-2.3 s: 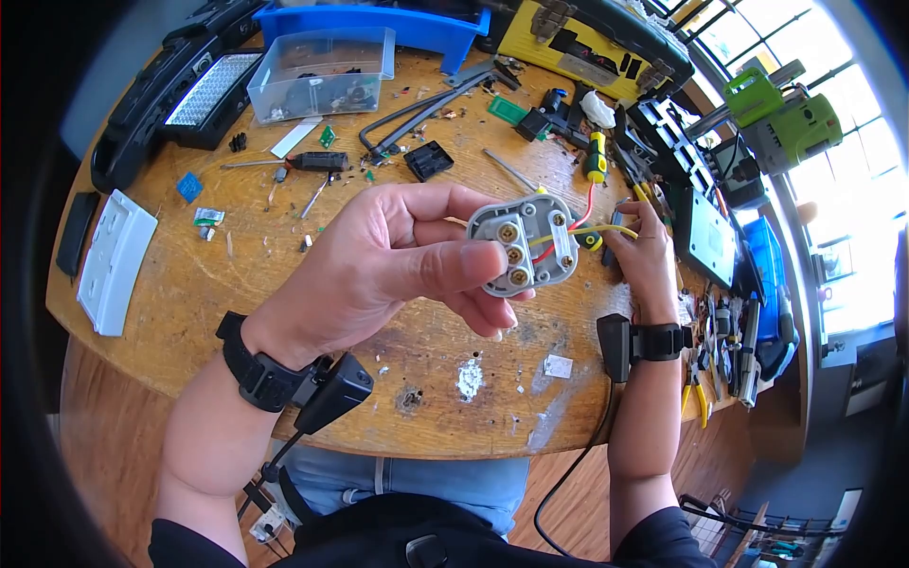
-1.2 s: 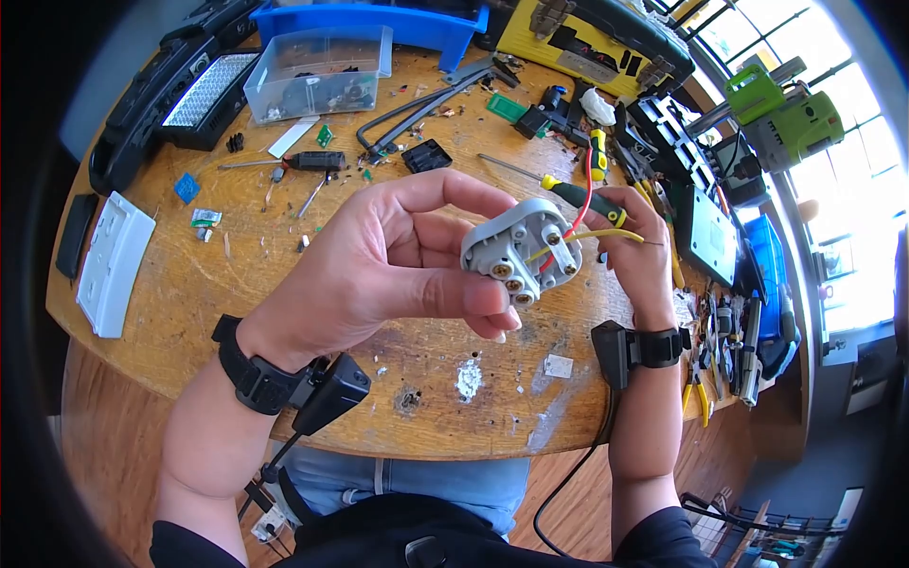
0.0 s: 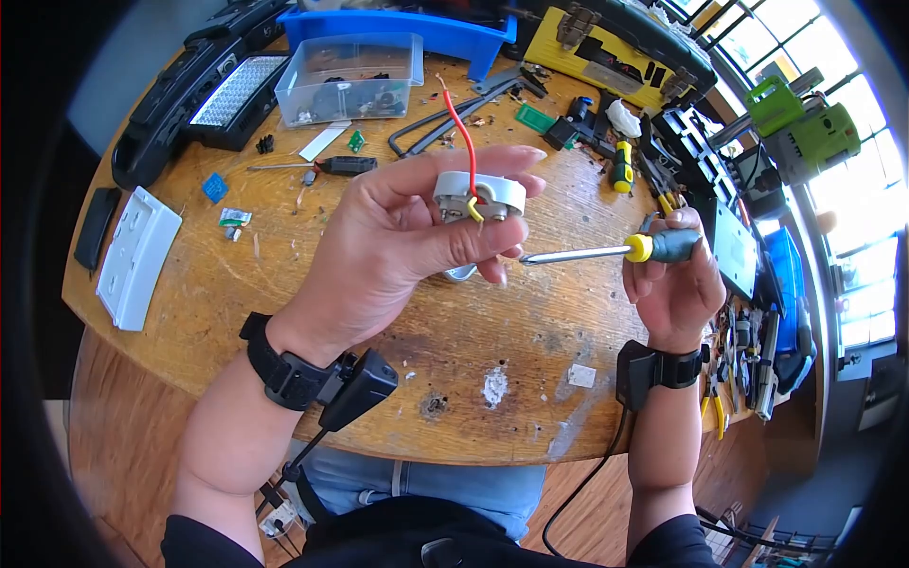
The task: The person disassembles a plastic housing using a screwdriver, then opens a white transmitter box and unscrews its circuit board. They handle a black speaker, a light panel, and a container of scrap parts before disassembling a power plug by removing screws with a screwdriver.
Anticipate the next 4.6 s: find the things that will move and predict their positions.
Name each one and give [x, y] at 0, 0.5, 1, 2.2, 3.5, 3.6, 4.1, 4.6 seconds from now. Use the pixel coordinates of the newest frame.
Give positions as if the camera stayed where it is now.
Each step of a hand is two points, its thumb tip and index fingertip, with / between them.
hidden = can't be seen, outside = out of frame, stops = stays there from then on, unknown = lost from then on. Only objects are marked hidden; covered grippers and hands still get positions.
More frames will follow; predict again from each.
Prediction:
grey power plug body with red and yellow wires: [479, 196] [484, 208] [498, 208] [474, 180] [449, 160] [448, 160] [490, 183] [545, 312]
long screwdriver with dark green and yellow handle: [639, 248] [648, 244] [648, 252] [645, 229] [619, 219] [619, 219] [663, 191] [569, 213]
left hand: [508, 230]/[524, 146] [504, 250]/[518, 160] [522, 278]/[549, 161] [442, 207]/[498, 132] [499, 218]/[452, 108] [498, 217]/[454, 107] [499, 208]/[505, 131] [521, 264]/[553, 294]
right hand: [709, 243]/[668, 212] [711, 239]/[675, 208] [712, 241]/[676, 213] [720, 247]/[684, 203] [702, 303]/[672, 214] [699, 300]/[666, 212] [714, 219]/[680, 184] [586, 249]/[587, 218]

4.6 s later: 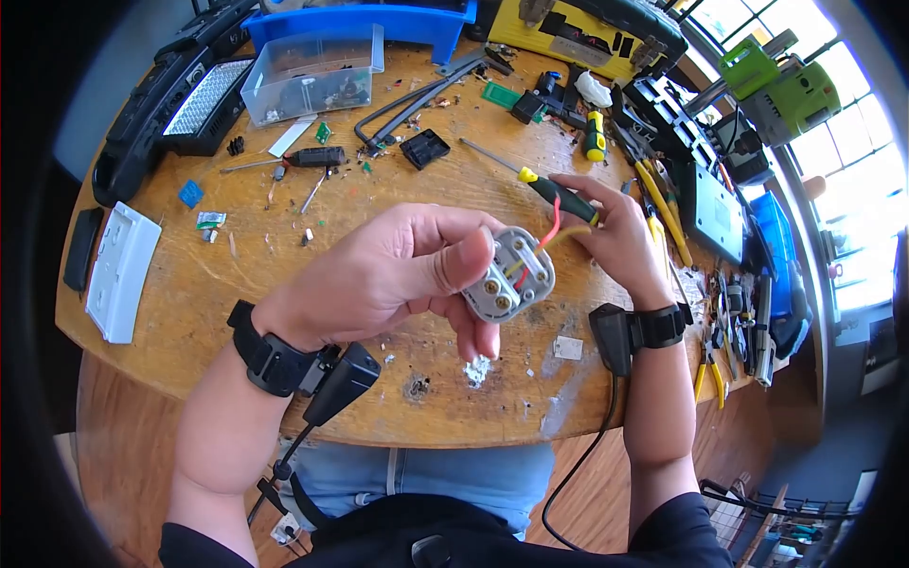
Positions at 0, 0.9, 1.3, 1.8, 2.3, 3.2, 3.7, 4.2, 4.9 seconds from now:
grey power plug body with red and yellow wires: [508, 274] [492, 256] [488, 231] [491, 230] [497, 249] [494, 206] [481, 253] [480, 292] [470, 273]
left hand: [470, 220]/[521, 258] [518, 275]/[509, 215] [498, 253]/[517, 191] [496, 257]/[521, 193] [512, 280]/[504, 219] [496, 207]/[506, 173] [511, 276]/[515, 238] [505, 303]/[502, 282] [503, 258]/[488, 261]
right hand: [560, 218]/[560, 186] [538, 277]/[540, 290] [574, 234]/[530, 306] [552, 266]/[519, 311] [548, 312]/[502, 340] [533, 317]/[503, 326] [575, 267]/[523, 290] [570, 263]/[541, 292] [554, 303]/[530, 317]

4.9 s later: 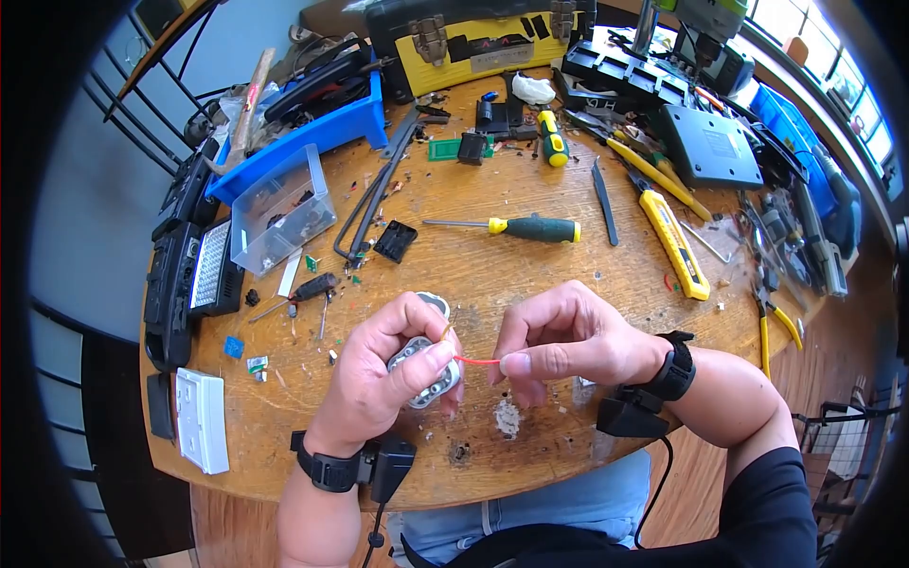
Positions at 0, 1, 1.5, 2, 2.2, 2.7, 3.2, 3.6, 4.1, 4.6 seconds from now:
grey power plug body with red and yellow wires: [425, 371] [409, 366] [417, 363] [446, 391] [449, 393] [437, 389] [438, 390] [453, 348] [425, 313] [447, 327]
left hand: [446, 349]/[442, 351] [425, 336]/[420, 336] [423, 332]/[421, 324] [459, 364]/[457, 363] [464, 369]/[462, 371] [453, 354]/[453, 360] [466, 365]/[466, 364] [478, 406]/[450, 273] [423, 358]/[400, 258] [446, 373]/[429, 264]
right hand: [512, 368]/[502, 383] [528, 341]/[522, 358] [498, 337]/[486, 346] [504, 335]/[487, 341] [506, 330]/[491, 345] [507, 339]/[494, 355] [500, 347]/[488, 346] [533, 296]/[517, 299] [519, 311]/[507, 329] [521, 325]/[507, 349]

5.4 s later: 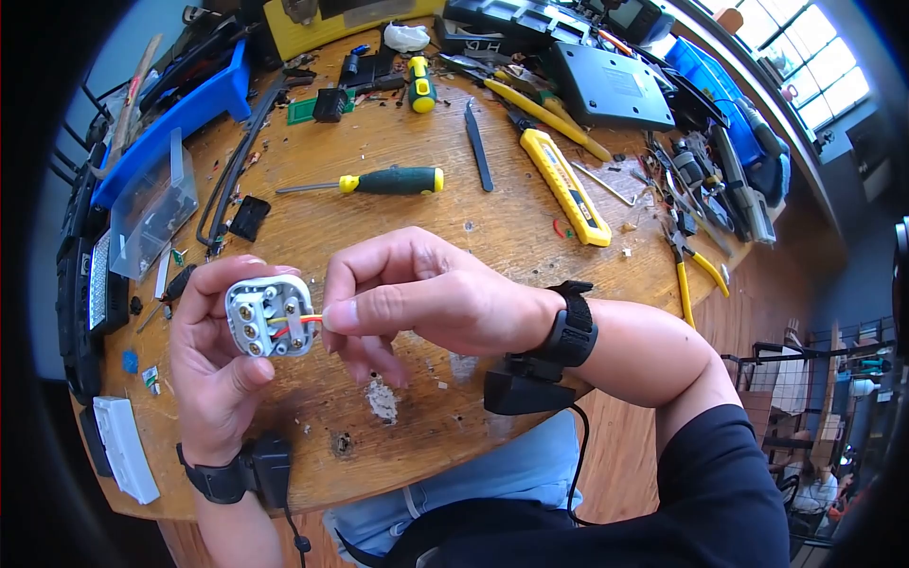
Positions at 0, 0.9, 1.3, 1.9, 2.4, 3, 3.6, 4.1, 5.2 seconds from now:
grey power plug body with red and yellow wires: [270, 317] [270, 316] [272, 319] [274, 319] [274, 317] [277, 310] [277, 307] [287, 308] [292, 316]
left hand: [268, 374]/[248, 254] [258, 371]/[245, 256] [257, 374]/[243, 260] [264, 378]/[249, 263] [264, 374]/[245, 262] [266, 368]/[238, 254] [265, 361]/[237, 256] [277, 353]/[253, 259] [286, 364]/[258, 256]

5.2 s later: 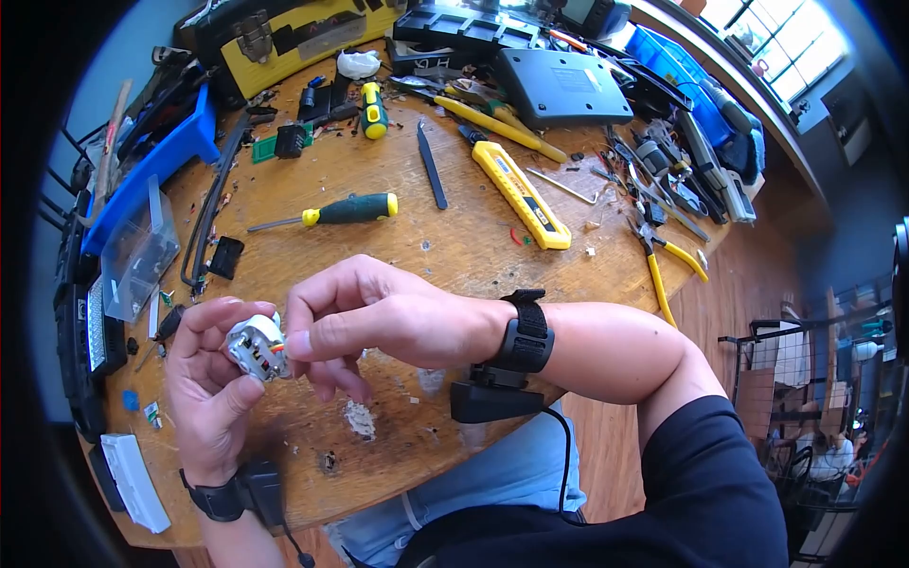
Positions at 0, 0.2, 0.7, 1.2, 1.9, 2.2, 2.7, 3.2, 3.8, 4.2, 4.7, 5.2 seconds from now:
grey power plug body with red and yellow wires: [259, 348] [258, 348] [246, 343] [239, 334] [253, 340] [253, 342] [253, 348] [256, 348] [190, 308] [178, 300] [173, 294] [171, 293]
large pliers with long yellow handles: [476, 119] [476, 119] [476, 119] [476, 119] [476, 119] [476, 119] [476, 119] [476, 119] [476, 119] [450, 102] [439, 98] [420, 103]
left hand: [258, 390]/[229, 296] [259, 389]/[235, 296] [239, 381]/[221, 287] [236, 374]/[202, 278] [246, 379]/[223, 288] [249, 389]/[230, 288] [243, 393]/[233, 291] [238, 382]/[236, 293] [153, 323]/[182, 270] [148, 313]/[172, 265] stops
right hand: [300, 344]/[301, 367] [302, 344]/[303, 367] [296, 332]/[300, 356] [292, 338]/[302, 362] [278, 360]/[291, 360] [280, 366]/[291, 360] [279, 367]/[286, 363] [286, 368]/[290, 361] [323, 158]/[310, 214] [453, 107]/[465, 98] [461, 112]/[466, 91] [459, 107]/[472, 95]

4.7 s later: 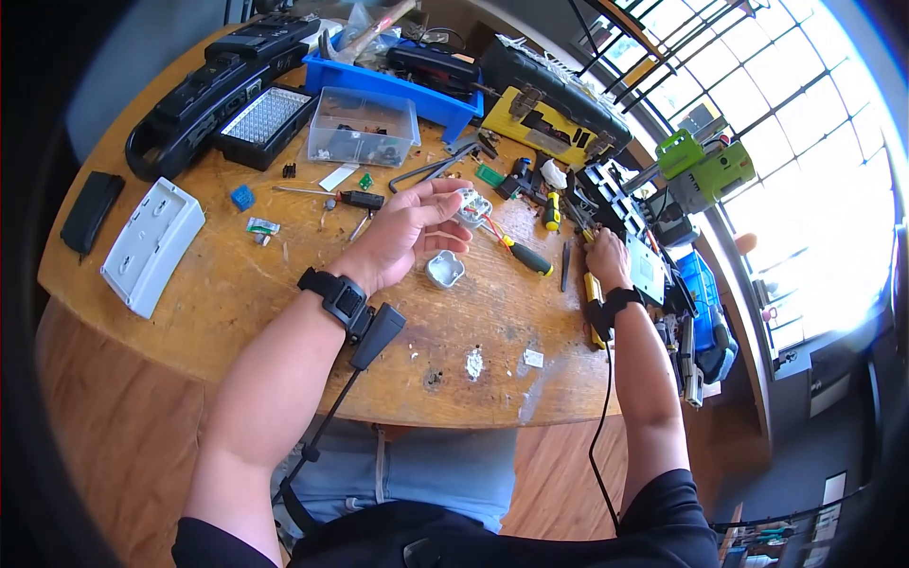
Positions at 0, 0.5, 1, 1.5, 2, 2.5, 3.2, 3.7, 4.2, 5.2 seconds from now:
grey power plug body with red and yellow wires: [472, 207] [469, 205] [467, 204] [468, 206] [469, 207] [468, 204] [476, 218] [472, 214] [471, 213] [495, 254]
short screwdriver with yellow and green handle: [552, 207] [552, 207] [552, 207] [552, 207] [551, 209] [596, 209] [590, 220] [584, 222] [572, 208] [566, 206]
left hand: [457, 195]/[469, 189] [456, 194]/[467, 187] [455, 192]/[466, 185] [456, 192]/[467, 186] [455, 193]/[466, 188] [458, 192]/[466, 189] [465, 202]/[475, 196] [462, 199]/[471, 192] [462, 199]/[473, 193] [494, 249]/[496, 229]
right hand: [590, 249]/[598, 240] [595, 248]/[604, 246] [593, 241]/[601, 241] [590, 241]/[599, 241] [548, 201]/[571, 219] [611, 206]/[609, 213] [619, 231]/[601, 220] [601, 234]/[592, 224] [574, 212]/[576, 210] [535, 272]/[506, 290]

